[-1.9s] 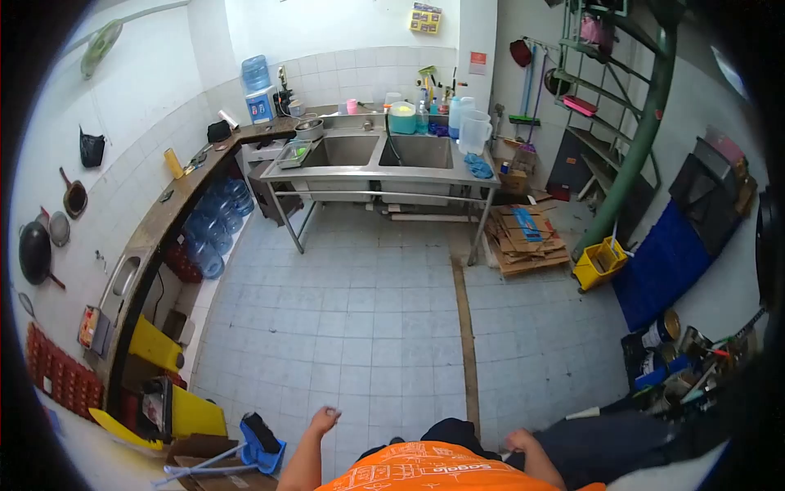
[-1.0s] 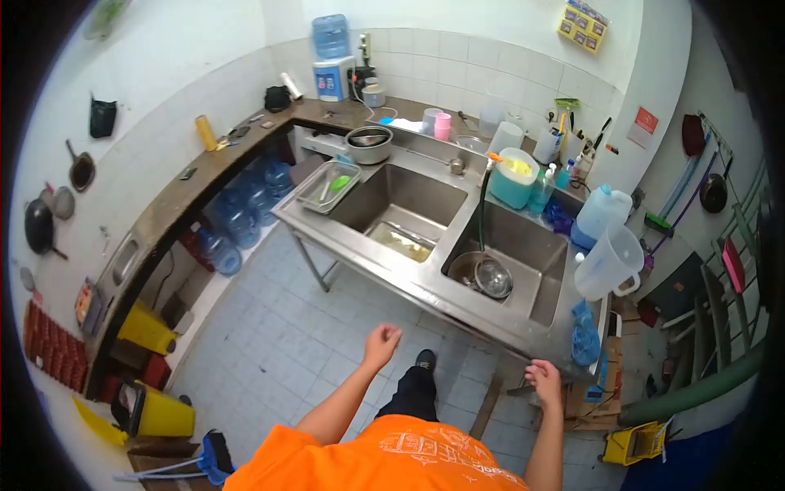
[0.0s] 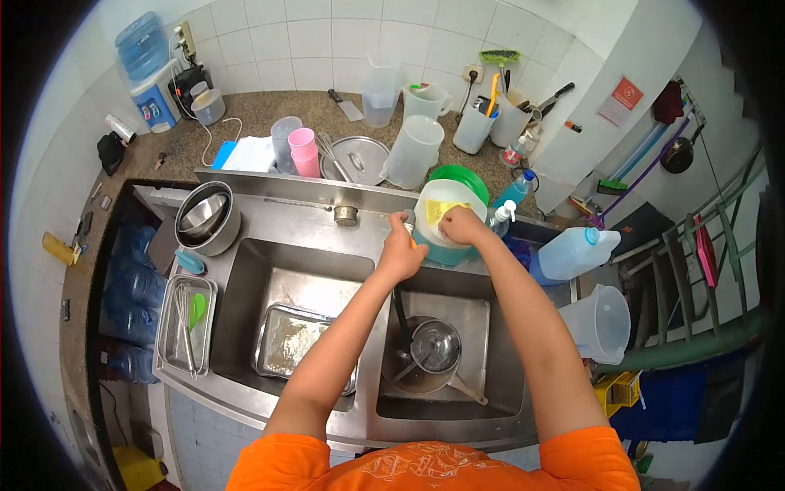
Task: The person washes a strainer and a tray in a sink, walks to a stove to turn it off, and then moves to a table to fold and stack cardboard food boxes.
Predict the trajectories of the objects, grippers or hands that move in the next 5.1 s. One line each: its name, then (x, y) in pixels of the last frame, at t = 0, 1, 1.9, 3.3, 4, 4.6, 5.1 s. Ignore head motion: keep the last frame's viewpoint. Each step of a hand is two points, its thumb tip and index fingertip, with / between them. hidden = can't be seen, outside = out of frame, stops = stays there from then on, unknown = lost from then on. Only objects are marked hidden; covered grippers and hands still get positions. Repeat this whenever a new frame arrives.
left hand: (423, 241)/(399, 213) (431, 338)/(449, 339) (402, 330)/(412, 333) (396, 333)/(406, 336) (421, 352)/(431, 355) (431, 347)/(448, 352) (439, 348)/(433, 352)
right hand: (440, 222)/(444, 223) (447, 335)/(448, 329) (447, 230)/(452, 230) (429, 297)/(426, 297) (432, 340)/(423, 353) (458, 350)/(447, 349) (430, 353)/(426, 350)

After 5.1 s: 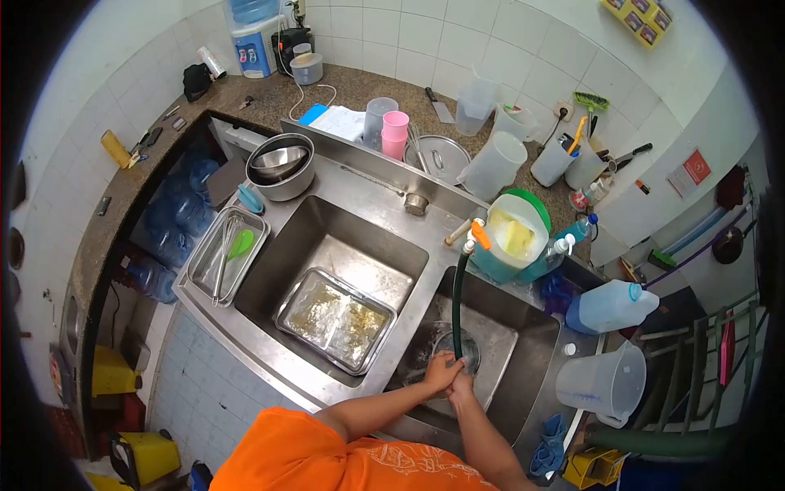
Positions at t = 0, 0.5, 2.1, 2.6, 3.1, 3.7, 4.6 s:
left hand: (463, 356)/(454, 359) (424, 344)/(430, 348) unknown
right hand: (451, 359)/(448, 356) (473, 248)/(480, 234) unknown

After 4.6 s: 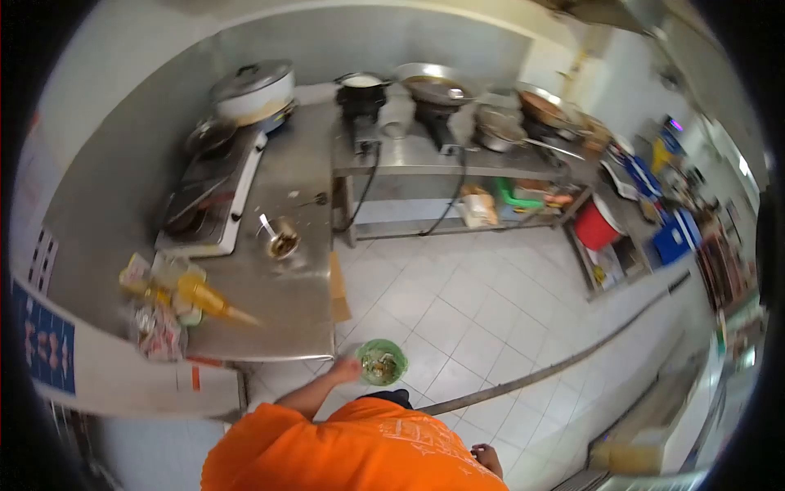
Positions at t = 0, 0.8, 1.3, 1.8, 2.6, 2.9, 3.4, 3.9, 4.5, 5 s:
small steel bowl with spoon: (281, 242) (289, 215) (306, 159) (304, 151) stops
left hand: (359, 366)/(357, 368) (291, 227)/(292, 228) (312, 172)/(311, 175) (362, 152)/(361, 157) (363, 155)/(359, 159) (365, 156)/(361, 160) (363, 157)/(359, 159) (367, 158)/(365, 161) (465, 153)/(461, 147) (464, 152)/(458, 155)
right hand: (473, 449)/(473, 443) (550, 308)/(548, 304) (505, 241)/(501, 238) (500, 244)/(501, 246) (503, 253)/(503, 254) (501, 265)/(500, 267) (501, 272)/(501, 274) (497, 272)/(496, 276) (473, 198)/(474, 199) (458, 147)/(451, 148)

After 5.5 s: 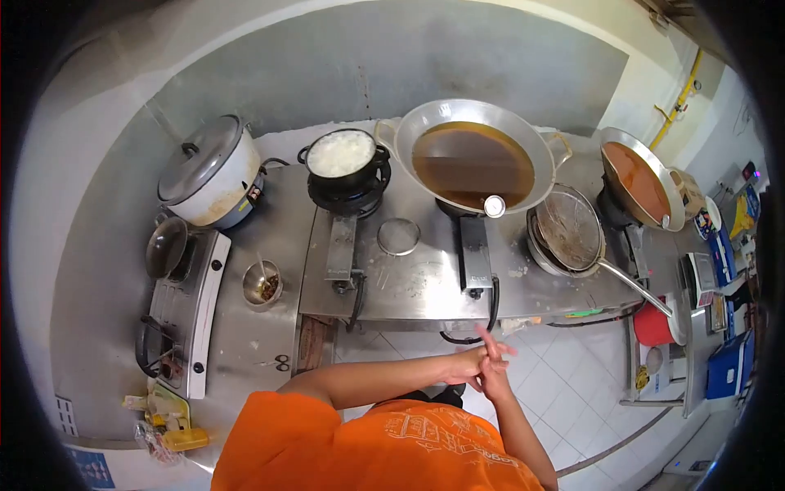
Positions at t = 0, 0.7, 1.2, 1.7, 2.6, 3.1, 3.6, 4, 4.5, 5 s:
left hand: (507, 357)/(514, 353) (593, 423)/(595, 415) (630, 428)/(621, 432) (682, 416)/(678, 405) (700, 415)/(699, 410) (719, 399)/(717, 397) (718, 369)/(716, 369) (728, 355)/(726, 353) (744, 357)/(744, 358) (740, 358)/(739, 358)
right hand: (485, 359)/(481, 327) (611, 406)/(611, 398) (635, 420)/(631, 420) outside (698, 437)/(695, 438) unknown

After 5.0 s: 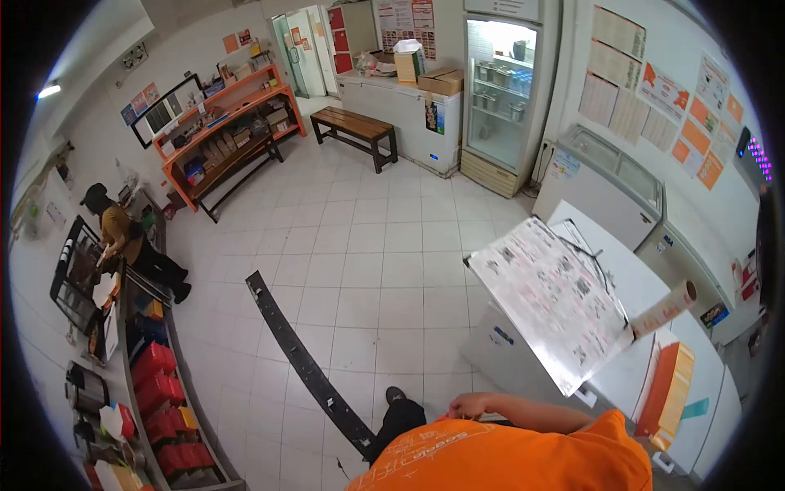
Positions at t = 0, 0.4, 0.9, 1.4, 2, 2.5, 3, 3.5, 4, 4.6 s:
left hand: (368, 475)/(367, 475) (298, 295)/(296, 295) (351, 210)/(348, 213) (343, 140)/(343, 147) (335, 132)/(339, 141) (332, 142)/(331, 147) (318, 117)/(317, 121) (362, 79)/(363, 78) (388, 80)/(391, 79) (386, 57)/(387, 57)
right hand: (448, 413)/(454, 418) (392, 304)/(397, 308) (358, 194)/(372, 208) (355, 139)/(364, 144) (370, 108)/(374, 111) (365, 100)/(369, 102) (365, 89)/(369, 90) (368, 89)/(371, 91) (390, 94)/(392, 97) (385, 72)/(387, 71)

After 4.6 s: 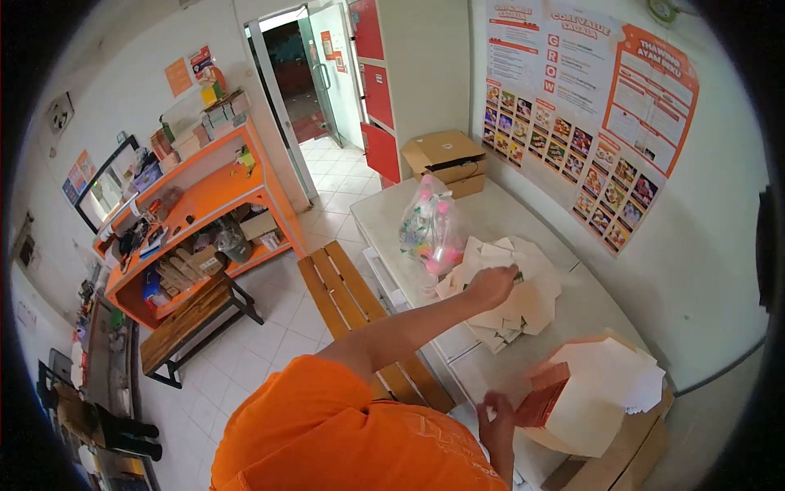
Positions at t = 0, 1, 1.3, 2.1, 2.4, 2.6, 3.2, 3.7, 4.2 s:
yellow, orange and green cardboard food box: (503, 285) (383, 330) (307, 321) (213, 316) (212, 262) (207, 236) (216, 203) (233, 176) (262, 150)
left hand: (507, 283)/(511, 277) (393, 347)/(397, 345) (313, 334)/(323, 328) (197, 305)/(194, 296) (202, 257)/(199, 251) (192, 230)/(179, 225) (202, 202)/(205, 204) (222, 177)/(226, 176) (260, 148)/(263, 148)
right hand: (477, 406)/(489, 392) (382, 362)/(385, 344) (315, 343)/(323, 324) (207, 303)/(211, 299) (198, 261)/(206, 251) (209, 230)/(215, 220) (231, 186)/(232, 190) (224, 180)/(223, 172) (258, 145)/(259, 142)

